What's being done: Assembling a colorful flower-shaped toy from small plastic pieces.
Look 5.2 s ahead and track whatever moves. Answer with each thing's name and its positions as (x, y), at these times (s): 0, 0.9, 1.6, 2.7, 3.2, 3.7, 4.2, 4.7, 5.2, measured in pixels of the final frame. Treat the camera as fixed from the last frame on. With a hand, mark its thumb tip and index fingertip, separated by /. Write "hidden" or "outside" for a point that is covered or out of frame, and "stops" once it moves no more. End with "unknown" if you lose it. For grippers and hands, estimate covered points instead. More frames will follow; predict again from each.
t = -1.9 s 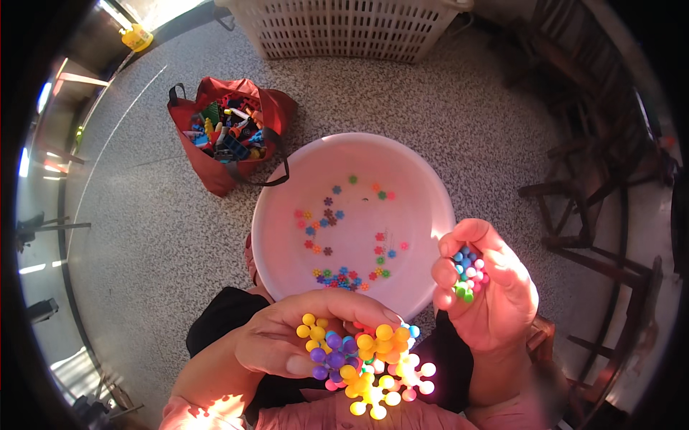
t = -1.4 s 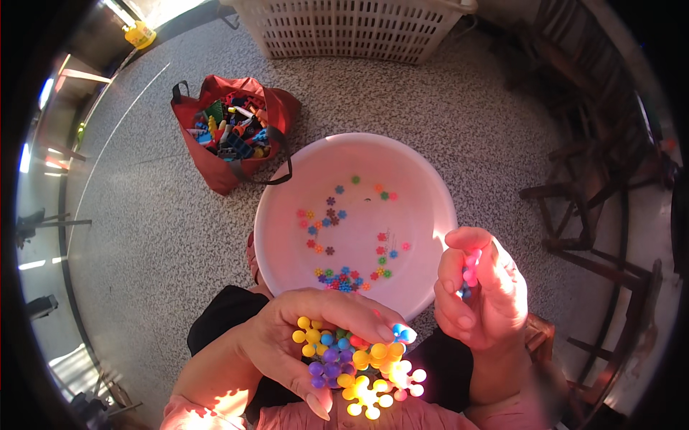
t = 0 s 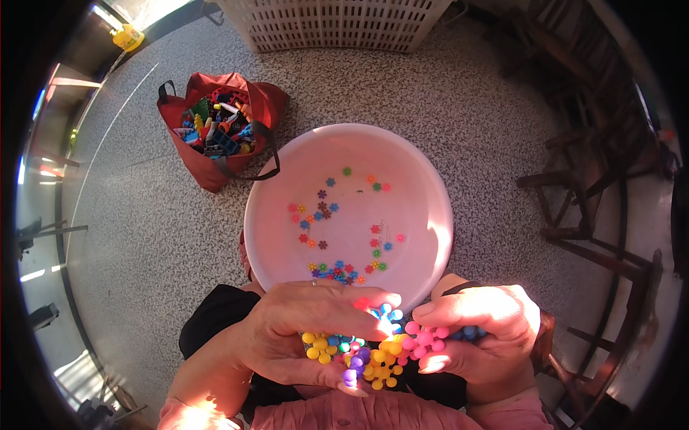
multicolored flower toy assembly: (364, 346) (366, 351) (359, 339) (350, 344) (350, 338) (347, 354) (351, 345) (331, 323) (336, 323)
pink plastic flower piece: (424, 339) (420, 340) (406, 354) (402, 337) (394, 331) (399, 345) (404, 329) (419, 292) (418, 330)
blue plastic flower piece: (468, 332) (461, 337) (444, 336) (434, 330) (427, 324) hidden hidden hidden (463, 327)
left hand: (346, 384)/(375, 334) (363, 385)/(396, 327) (353, 360)/(376, 317) (351, 369)/(365, 325) (349, 367)/(365, 322) (340, 394)/(374, 317) (343, 390)/(376, 279) (291, 369)/(367, 271) (338, 386)/(347, 264)
right hand: (419, 356)/(414, 311) (409, 354)/(414, 318) (402, 359)/(402, 343) (399, 365)/(393, 332) (389, 354)/(387, 326) (394, 376)/(389, 330) (405, 347)/(399, 308) (437, 288)/(412, 258) (421, 332)/(423, 311)

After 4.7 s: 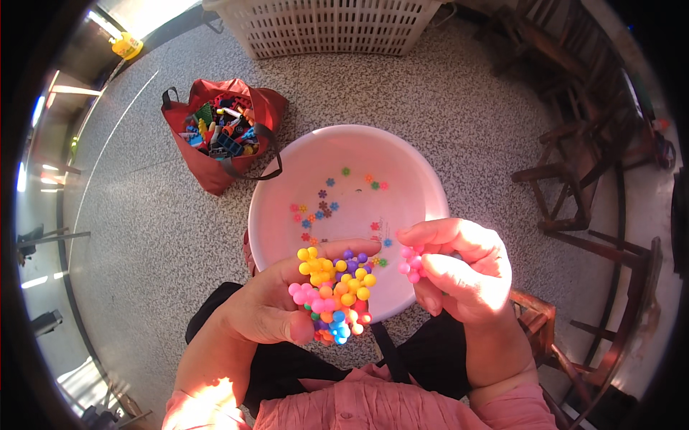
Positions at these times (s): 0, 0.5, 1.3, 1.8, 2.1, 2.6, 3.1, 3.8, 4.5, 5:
multicolored flower toy assembly: (334, 293) (338, 297) (347, 289) (349, 292) (350, 294) (349, 295) (345, 289) (335, 296) (333, 311) (328, 292)
pink plastic flower piece: (412, 263) (413, 297) (400, 296) (392, 300) (398, 298) (392, 300) (384, 293) (384, 295) (381, 299) (361, 260)
light green plastic flower piece: hidden hidden hidden hidden hidden hidden hidden (432, 253) (417, 282) (413, 297)
blue plastic flower piece: hidden (454, 292) hidden hidden hidden hidden hidden (433, 235) (444, 268) (441, 283)
left hand: (298, 328)/(365, 252) (341, 357)/(346, 244) (344, 325)/(338, 251) (349, 336)/(349, 262) (349, 336)/(351, 265) (346, 340)/(352, 266) (343, 336)/(348, 258) (323, 342)/(336, 247) (338, 338)/(335, 256) (342, 317)/(331, 234)
right hand: (428, 257)/(405, 234) (415, 298)/(416, 279) (395, 303)/(403, 281) (398, 304)/(394, 283) (396, 304)/(387, 275) (392, 312)/(381, 279) (383, 313)/(378, 274) (456, 239)/(419, 223) (429, 289)/(420, 258) (428, 302)/(421, 277)

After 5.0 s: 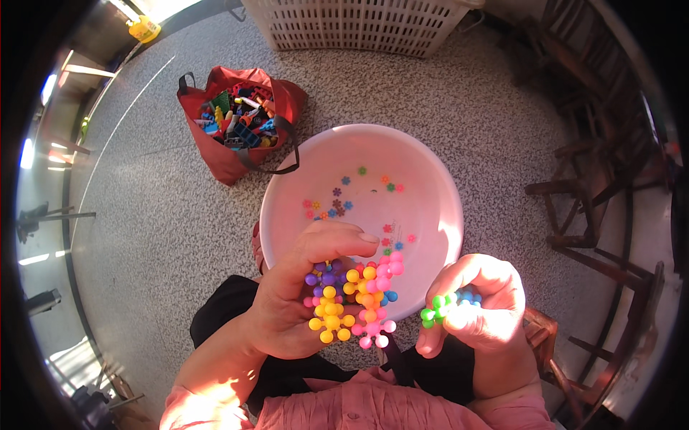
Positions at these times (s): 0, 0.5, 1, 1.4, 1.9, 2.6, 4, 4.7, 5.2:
multicolored flower toy assembly: (352, 301) (348, 292) (355, 303) (348, 297) (349, 294) (344, 280) (340, 282) (345, 289) (347, 285)
pink plastic flower piece: (388, 270) (379, 257) (389, 272) (376, 262) (381, 263) (375, 241) (368, 243) (377, 256) (377, 250)
light green plastic flower piece: (438, 311) (428, 313) (415, 307) (412, 320) (407, 318) (394, 305) (392, 304) (395, 312) (396, 304)
blue plastic flower piece: (467, 298) (461, 306) (447, 307) (458, 321) (453, 333) (438, 288) (430, 299) (424, 315) (422, 308)
left hand: (362, 325)/(360, 241) (366, 323)/(359, 251) (367, 358)/(366, 267) (371, 329)/(346, 272) (375, 333)/(356, 277) (370, 336)/(343, 253) (366, 338)/(339, 259) (370, 332)/(344, 275) (365, 328)/(351, 267)
right hand: (453, 317)/(447, 291) (435, 325)/(429, 299) (422, 317)/(414, 292) (411, 330)/(411, 313) (415, 327)/(415, 306) (458, 269)/(434, 257) (423, 332)/(432, 292) (427, 340)/(427, 301) (426, 330)/(421, 287)

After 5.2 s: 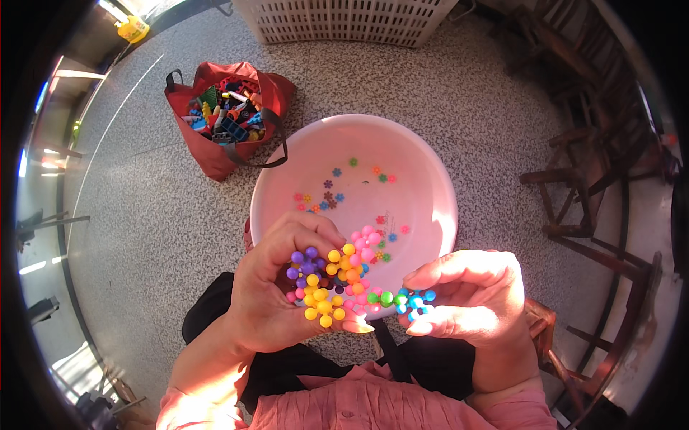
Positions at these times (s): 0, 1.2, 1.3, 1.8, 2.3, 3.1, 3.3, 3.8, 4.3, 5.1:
multicolored flower toy assembly: (335, 279) (220, 237) (219, 237) (189, 258) (234, 257) (350, 239) (343, 237) (315, 327) (338, 368) (355, 342)
pink plastic flower piece: (365, 243) (231, 181) (227, 181) (190, 215) (245, 209) (368, 168) (349, 165) (296, 281) (306, 350) (320, 333)
light green plastic flower piece: (386, 299) (256, 243) (252, 251) (188, 292) (272, 274) (420, 198) (411, 192) (387, 294) (407, 325) (413, 293)
blue plastic flower piece: (415, 303) (293, 245) (289, 256) (217, 308) (304, 276) (450, 195) (439, 183) (411, 263) (427, 286) (426, 251)
blue plastic flower piece: hidden hidden hidden hidden hidden hidden hidden (525, 263) (495, 287) (456, 315)
left hand: (355, 324)/(338, 261) (214, 288)/(223, 194) (202, 295)/(220, 196) (209, 273)/(220, 204) (185, 309)/(246, 207) (283, 176)/(376, 179) (291, 226)/(363, 181) (305, 412)/(350, 258) (280, 413)/(389, 253) (305, 391)/(380, 287)
right hand: (419, 326)/(413, 281) (379, 254)/(376, 246) (373, 258)/(369, 252) (337, 289)/(340, 278) (331, 264)/(330, 265) (444, 180)/(422, 181) (455, 178)/(424, 182) (548, 264)/(538, 248) unknown

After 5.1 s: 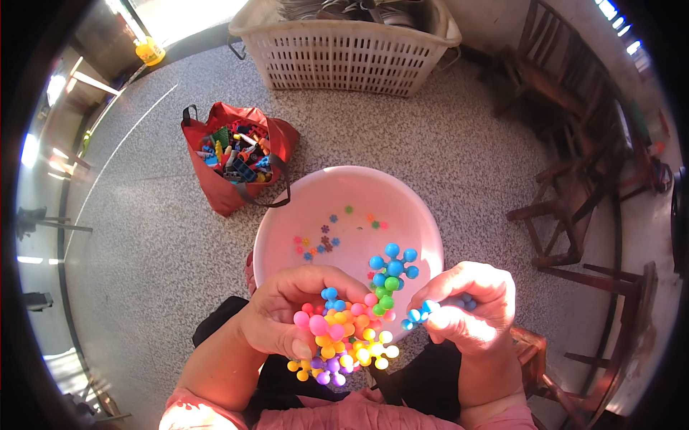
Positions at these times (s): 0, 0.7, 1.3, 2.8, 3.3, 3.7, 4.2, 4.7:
multicolored flower toy assembly: (343, 331) (345, 335) (347, 334) (338, 320) (323, 332) (323, 345) (331, 363) (341, 344)
pink plastic flower piece: (318, 324) (331, 317) (331, 309) (348, 297) (305, 311) (312, 333) (337, 337) (340, 338)
light green plastic flower piece: (385, 296) (391, 295) (391, 292) (391, 297) (374, 309) (379, 331) (389, 365) (393, 323)
blue plastic flower piece: (394, 266) (401, 267) (399, 266) (403, 280) (391, 287) (399, 310) (413, 354) (409, 308)
blue plastic flower piece: (421, 315) (405, 340) (406, 343) (377, 334) (369, 353) (372, 369) (364, 395) (388, 357)
blue plastic flower piece: hidden hidden hidden hidden (436, 261) (418, 261) (441, 256) (455, 283)
blue plastic flower piece: hidden hidden hidden hidden (447, 280) (455, 278) (467, 276) (478, 273)
dark green plastic flower piece: hidden hidden hidden hidden (438, 282) (430, 290) (454, 286) hidden
left hand: (304, 365)/(363, 295) (308, 372)/(364, 294) (313, 359)/(371, 299) (356, 366)/(362, 289) (335, 388)/(342, 295) (334, 399)/(349, 312) (309, 411)/(366, 336) (344, 385)/(369, 319)
right hand: (425, 316)/(426, 294) (404, 341)/(408, 323) (406, 344)/(407, 325) (387, 337)/(376, 314) (454, 253)/(428, 233) (427, 257)/(409, 245) (453, 256)/(434, 234) (467, 281)/(460, 259)

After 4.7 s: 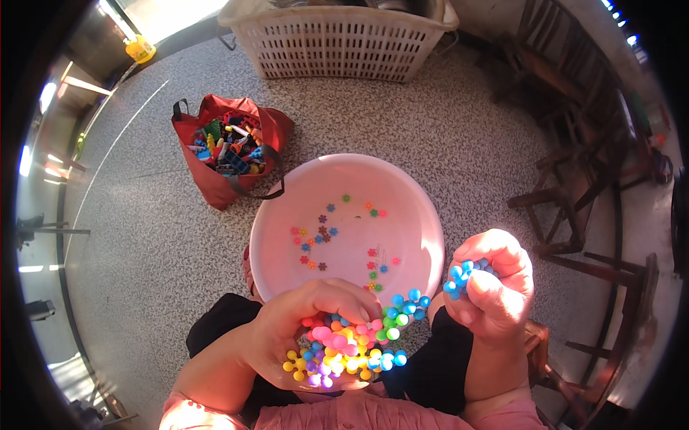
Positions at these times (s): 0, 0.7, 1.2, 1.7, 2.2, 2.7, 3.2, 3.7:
multicolored flower toy assembly: (337, 347) (356, 345) (364, 338) (373, 336) (361, 325) (354, 324) stops
pink plastic flower piece: (335, 341) (351, 366) (370, 363) (384, 355) (363, 344) (357, 350) stops
light green plastic flower piece: (392, 324) (388, 303) (380, 299) (393, 292) (375, 288) (363, 296) (361, 298) (362, 290)
blue plastic flower piece: (409, 306) (395, 286) (398, 289) (403, 277) (370, 269) (361, 282) (360, 285) (355, 275)
blue plastic flower piece: (386, 360) (397, 328) hidden hidden hidden hidden hidden hidden
blue plastic flower piece: (459, 279) (422, 330) (405, 317) (413, 307) (393, 298) (379, 301) (373, 306) (369, 302)
left hand: (341, 389)/(366, 320) (376, 355)/(365, 310) (357, 336)/(362, 309) (354, 364)/(381, 309) (325, 308)/(350, 273) (334, 316)/(341, 279) (332, 317)/(337, 279) (333, 314)/(341, 284)
right hand: (472, 277)/(464, 252) (421, 349)/(432, 333) (407, 343)/(409, 335) (408, 334)/(408, 320) (392, 325)/(396, 305) (382, 327)/(389, 308) (380, 331)/(378, 308) (369, 331)/(374, 310)

